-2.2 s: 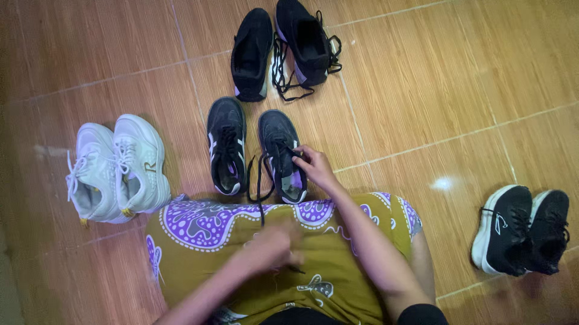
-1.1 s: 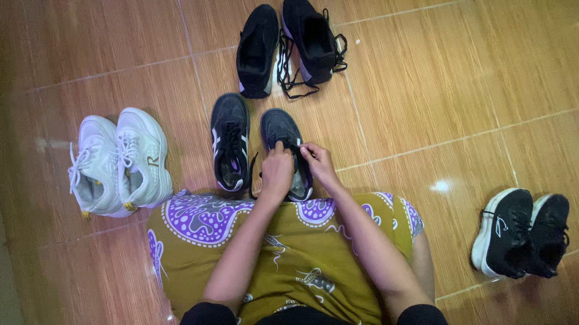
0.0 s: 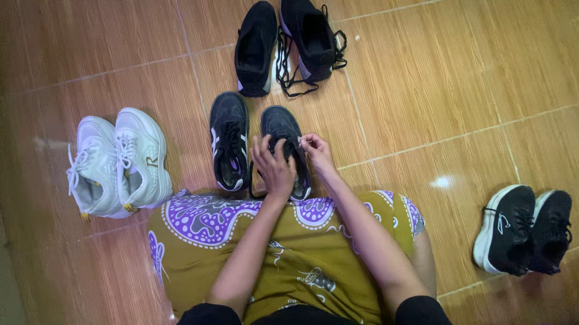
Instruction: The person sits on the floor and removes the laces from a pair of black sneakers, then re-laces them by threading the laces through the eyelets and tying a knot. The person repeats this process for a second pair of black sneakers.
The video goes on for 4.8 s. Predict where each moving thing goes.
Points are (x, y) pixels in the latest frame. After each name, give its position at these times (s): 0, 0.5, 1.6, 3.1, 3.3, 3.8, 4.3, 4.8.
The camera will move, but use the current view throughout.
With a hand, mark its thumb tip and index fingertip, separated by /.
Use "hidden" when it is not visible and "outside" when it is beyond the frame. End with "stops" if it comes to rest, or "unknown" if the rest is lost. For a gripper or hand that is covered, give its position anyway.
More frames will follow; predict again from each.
black shoelace: (291, 146) (331, 145) (290, 153) (270, 180) (270, 175) (282, 155) (278, 159) (297, 145)
left hand: (290, 158)/(281, 141) (284, 158)/(266, 135) (283, 158)/(283, 156) (170, 237)/(179, 240) (221, 256)/(230, 239) (283, 148)/(276, 157) (182, 162)/(192, 170) (304, 152)/(300, 149)
right hand: (302, 140)/(301, 138) (509, 128)/(508, 132) (291, 157)/(293, 152) (310, 156)/(318, 156) (309, 156)/(318, 154) (308, 155)/(318, 152) (308, 153)/(311, 145) (315, 145)/(311, 147)

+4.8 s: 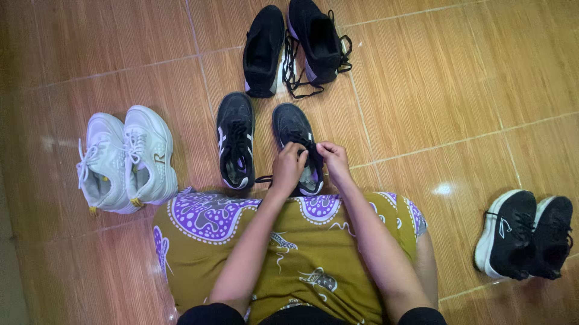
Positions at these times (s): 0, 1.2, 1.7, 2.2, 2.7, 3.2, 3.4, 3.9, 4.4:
black shoelace: (300, 144) (330, 143) (310, 139) (309, 140) (336, 141) (304, 140) (298, 144) stops
left hand: (307, 151)/(303, 149) (294, 155)/(280, 141) (296, 154)/(290, 149) (290, 152)/(284, 150) (295, 152)/(290, 149) (289, 149)/(290, 147) (288, 148)/(290, 146) (290, 148)/(290, 146) (293, 150)/(291, 145)
right hand: (318, 146)/(314, 148) (482, 151)/(471, 149) (418, 119)/(419, 119) (329, 148)/(327, 149) (452, 154)/(451, 143) (327, 145)/(325, 137) (306, 153)/(305, 145) (305, 153)/(305, 147) (301, 151)/(304, 146)

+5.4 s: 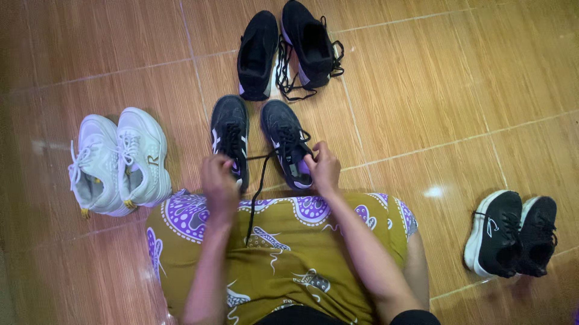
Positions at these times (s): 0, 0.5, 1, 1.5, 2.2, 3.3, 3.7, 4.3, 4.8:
black shoelace: (273, 153) (276, 153) (278, 155) (280, 154) (286, 141) (305, 146) (321, 147) (294, 143) (303, 129)
left hand: (224, 163)/(226, 163) (250, 262)/(251, 255) (261, 202)/(267, 189) (248, 138)/(260, 137) (299, 151)/(299, 132) (292, 160)/(270, 137) (292, 163)/(275, 144) (297, 131)/(287, 129) (304, 133)/(303, 124)
right hand: (307, 154)/(315, 152) (306, 156)/(314, 152) (305, 157)/(313, 152) (304, 152)/(307, 147) (308, 147)/(307, 145) (359, 131)/(352, 133) (451, 133)/(443, 135) (304, 146)/(304, 130) (308, 105)/(312, 103)

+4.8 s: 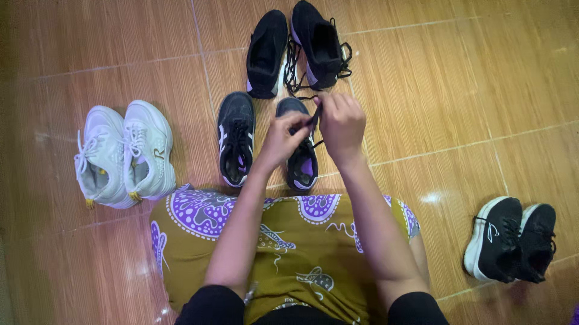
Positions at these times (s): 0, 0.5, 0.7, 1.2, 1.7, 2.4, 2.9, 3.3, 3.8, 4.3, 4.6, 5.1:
black shoelace: (311, 126) (316, 117) (318, 125) (309, 125) (309, 124) (301, 149) (300, 145) (303, 143) (295, 140) stops
left hand: (312, 130)/(311, 121) (323, 133)/(310, 122) (316, 133)/(311, 118) (316, 135)/(296, 134) (282, 129)/(265, 135) (228, 143)/(217, 132) (289, 152)/(283, 150) (286, 140)/(287, 143) (282, 119)/(287, 125) (286, 124)/(294, 126) (291, 124)/(296, 123) (290, 148)/(289, 144)
right hand: (318, 103)/(321, 101) (324, 102)/(318, 109) (323, 99)/(323, 97) (317, 110)/(309, 120) (346, 92)/(345, 108) (369, 139)/(377, 131) (315, 146)/(317, 146) (327, 134)/(319, 138) (302, 143)/(299, 136) (295, 151)/(291, 129) (291, 148)/(289, 137) (296, 140)/(295, 134)

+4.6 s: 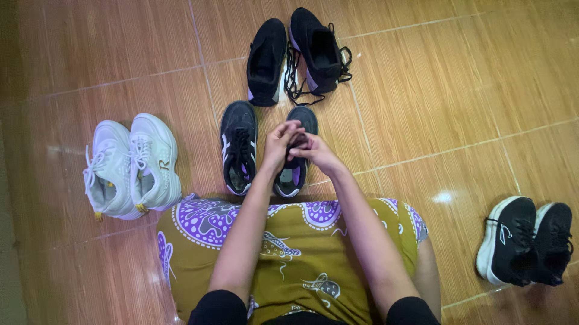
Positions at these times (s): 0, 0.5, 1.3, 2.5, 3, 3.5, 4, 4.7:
black sneaker with white stripes: (239, 147) (239, 147) (239, 147) (239, 147) (239, 147) (239, 147) (253, 153) (258, 143)
black shoelace: (296, 144) (295, 145) (286, 146) (290, 146) (295, 144) (214, 151) stops
left hand: (290, 128)/(296, 127) (290, 152)/(289, 148) (283, 155)/(271, 145) (276, 179)/(274, 172) (281, 185)/(281, 184) (235, 169)/(223, 141) (245, 172)/(232, 150) (245, 174)/(236, 143)
right hand: (291, 152)/(289, 141) (296, 144)/(294, 138) (293, 141)/(290, 149) (293, 127)/(295, 136) (302, 125)/(304, 131) (301, 169)/(313, 139) (307, 173)/(309, 148) (307, 170)/(311, 148)

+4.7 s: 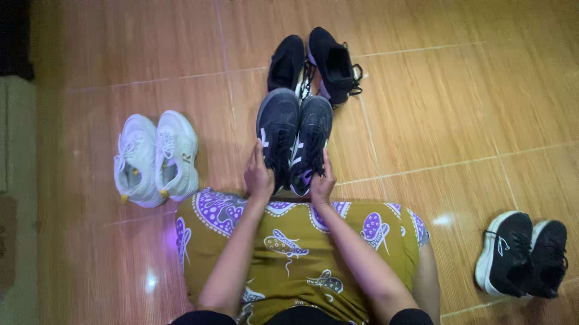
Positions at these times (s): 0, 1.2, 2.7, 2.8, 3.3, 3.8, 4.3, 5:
black sneaker with white stripes: (310, 144) (242, 146) stops
black sneaker with white stripes: (277, 140) (209, 149) stops
plain black sneaker: (286, 65) (286, 65) (303, 159) (303, 158) (306, 159) stops
black shoelace: (306, 81) (306, 81) (338, 152) (349, 160) (436, 129) (372, 142) (378, 148) (374, 140)
left hand: (262, 169)/(256, 139) (197, 163)/(193, 151) (309, 202)/(311, 185) (321, 197)/(315, 174) (282, 136)/(281, 148) (308, 129)/(305, 129) (313, 149)/(312, 144) (316, 157)/(316, 151)
right hand: (318, 171)/(324, 149) (248, 163)/(251, 141) (345, 167)/(345, 168) (354, 167)/(353, 165) (514, 123)/(505, 123) (369, 144)/(378, 121) (331, 139)/(329, 137) (326, 141)/(326, 137)

